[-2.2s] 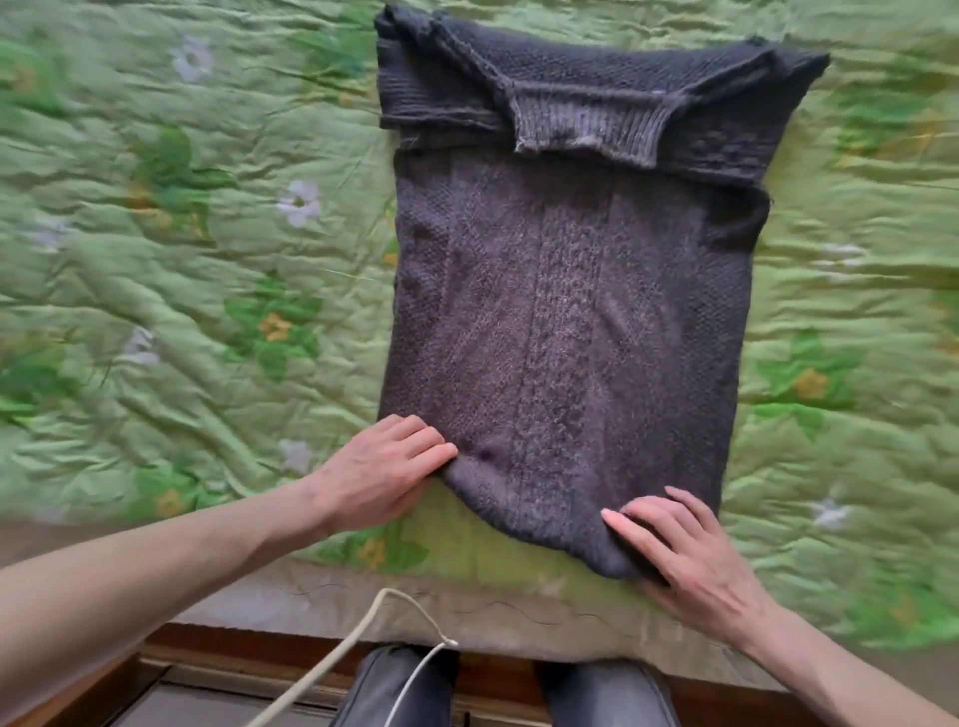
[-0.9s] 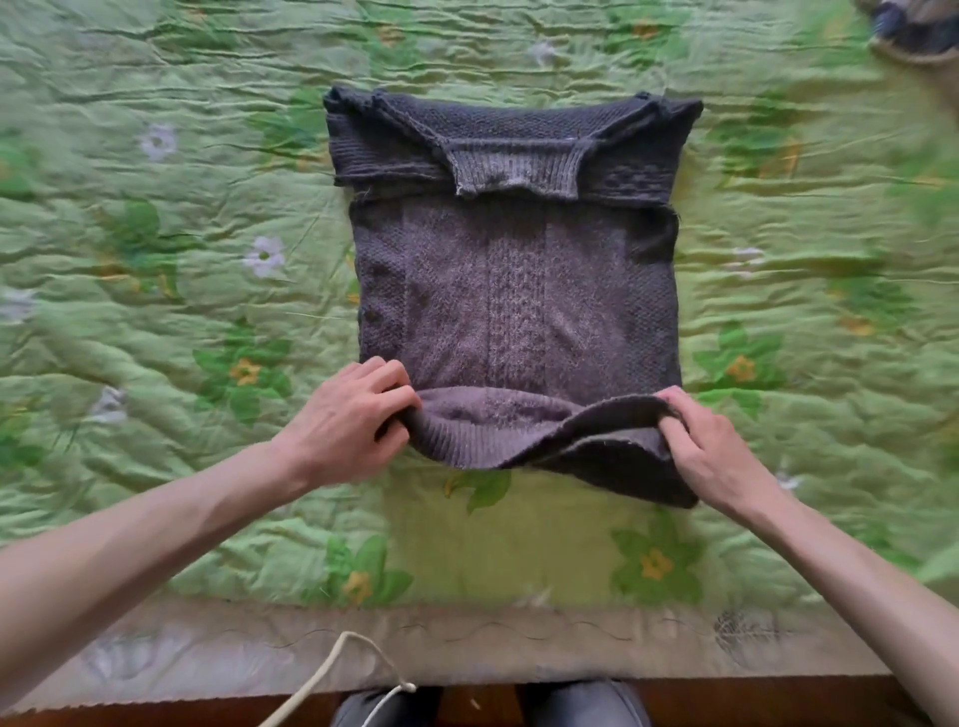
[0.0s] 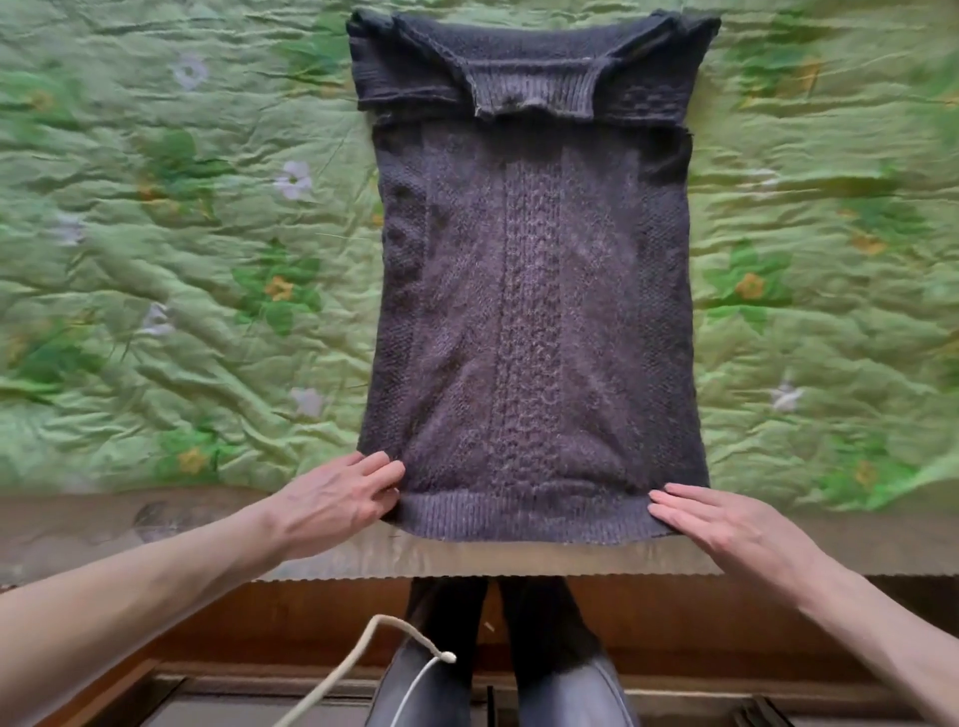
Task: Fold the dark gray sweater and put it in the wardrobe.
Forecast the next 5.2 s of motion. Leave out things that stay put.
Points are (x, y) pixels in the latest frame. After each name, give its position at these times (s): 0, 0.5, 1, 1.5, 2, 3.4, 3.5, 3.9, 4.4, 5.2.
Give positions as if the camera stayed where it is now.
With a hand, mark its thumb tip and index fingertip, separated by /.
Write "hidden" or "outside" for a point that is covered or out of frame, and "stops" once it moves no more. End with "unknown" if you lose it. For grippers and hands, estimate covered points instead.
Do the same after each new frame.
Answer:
dark gray knit sweater: (533, 285) (536, 250) (531, 198) (523, 191) (524, 170) (533, 244) (534, 241) (536, 168) stops
left hand: (383, 499)/(378, 502) (373, 359)/(356, 367) (371, 155)/(369, 160) (367, 107)/(362, 131) (450, 200)/(435, 168) (359, 329)/(435, 313) (356, 307)/(425, 311) (350, 168)/(351, 161) (342, 69)/(340, 87) (439, 140)/(423, 85)
right hand: (698, 530)/(655, 505) (704, 352)/(698, 343) (717, 153)/(715, 182) (699, 118)/(704, 147) (602, 214)/(602, 179) (722, 345)/(685, 342) (730, 346)/(691, 334) (757, 181)/(745, 168) (719, 81)/(724, 100) (629, 145)/(655, 96)

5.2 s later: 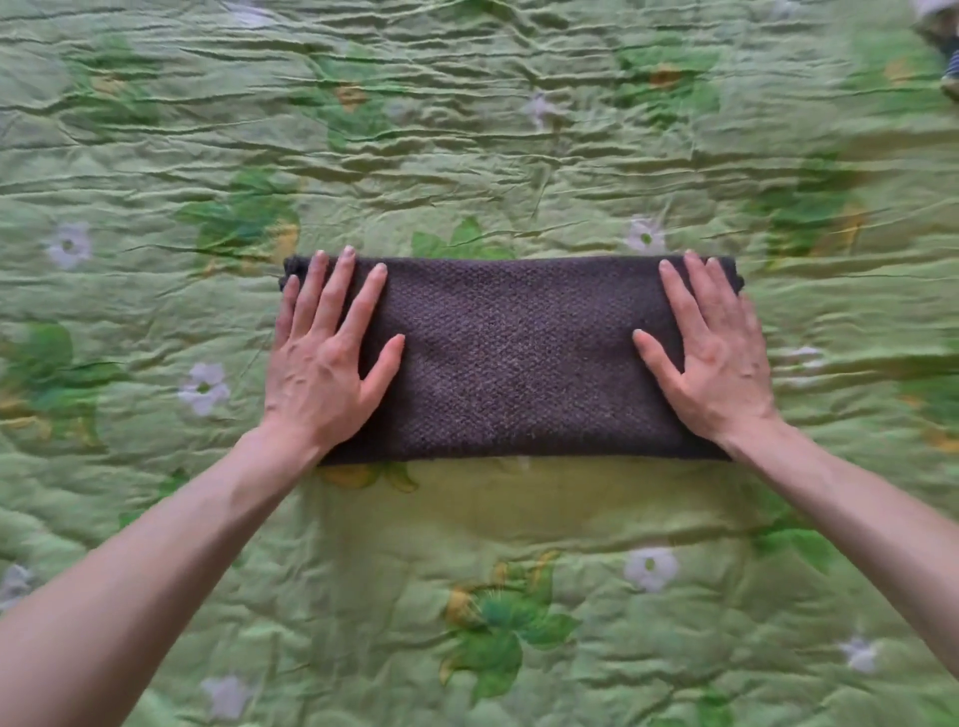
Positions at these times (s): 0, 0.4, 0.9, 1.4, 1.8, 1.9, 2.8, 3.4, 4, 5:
dark gray knit sweater: (517, 357) (522, 357) (523, 359) (433, 364) (371, 369) (374, 365) (390, 363) (500, 453) hidden hidden
left hand: (394, 334)/(371, 265) (417, 334)/(374, 260) (561, 411)/(557, 336) (479, 345)/(467, 321) (275, 331)/(288, 322) (267, 327)/(260, 316) (333, 327)/(298, 346) (227, 280)/(331, 291) unknown
right hand: (641, 332)/(669, 267) (649, 325)/(720, 257) (682, 354)/(688, 333) (485, 415)/(488, 330) (420, 374)/(416, 297) (389, 385)/(397, 300) (412, 334)/(444, 327) unknown

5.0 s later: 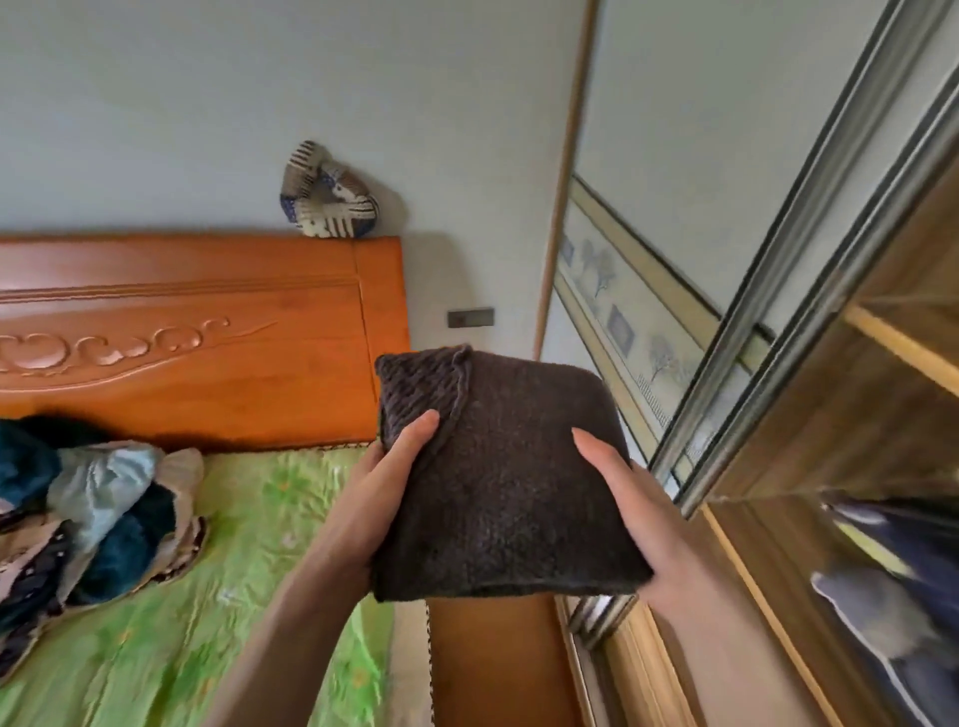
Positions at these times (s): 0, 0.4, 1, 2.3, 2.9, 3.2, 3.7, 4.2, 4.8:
dark gray knit sweater: (506, 477) (672, 439) outside outside outside outside outside stops
white sliding wardrobe door: (832, 255) (832, 255) (832, 255) (832, 255) (832, 255) (832, 255) (832, 255) outside outside
left hand: (439, 421)/(452, 434) (574, 345)/(587, 369) outside outside outside outside outside outside outside
right hand: (570, 435)/(563, 438) (830, 410)/(774, 399) outside unknown

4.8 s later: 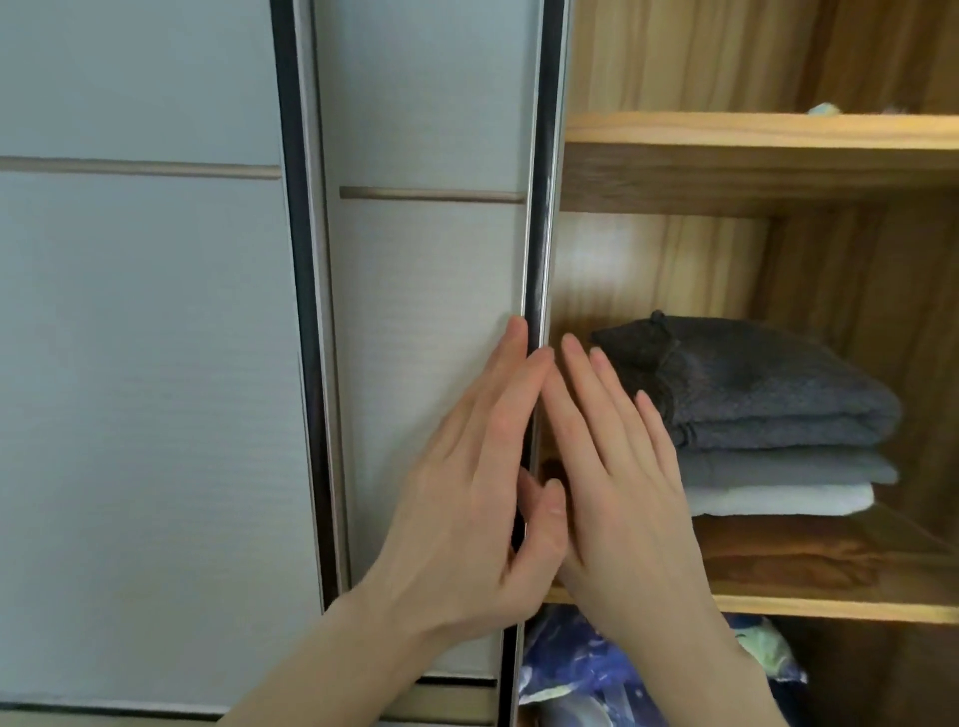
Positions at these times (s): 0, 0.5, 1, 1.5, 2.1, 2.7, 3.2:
white sliding wardrobe door: (435, 345) (506, 364) (568, 374) (653, 388) (767, 435) (815, 448) (921, 475)
left hand: (548, 474)/(534, 348) (541, 424)/(493, 340) (620, 425)/(593, 339) (664, 464)/(665, 387) (773, 471)/(766, 404) (812, 473)/(805, 404) (816, 590)/(765, 519)
right hand: (530, 463)/(547, 362) (622, 452)/(657, 361) (667, 455)/(695, 373) (802, 451)/(830, 382) (878, 451)/(936, 384) (913, 454)/outside (938, 521)/(916, 448)

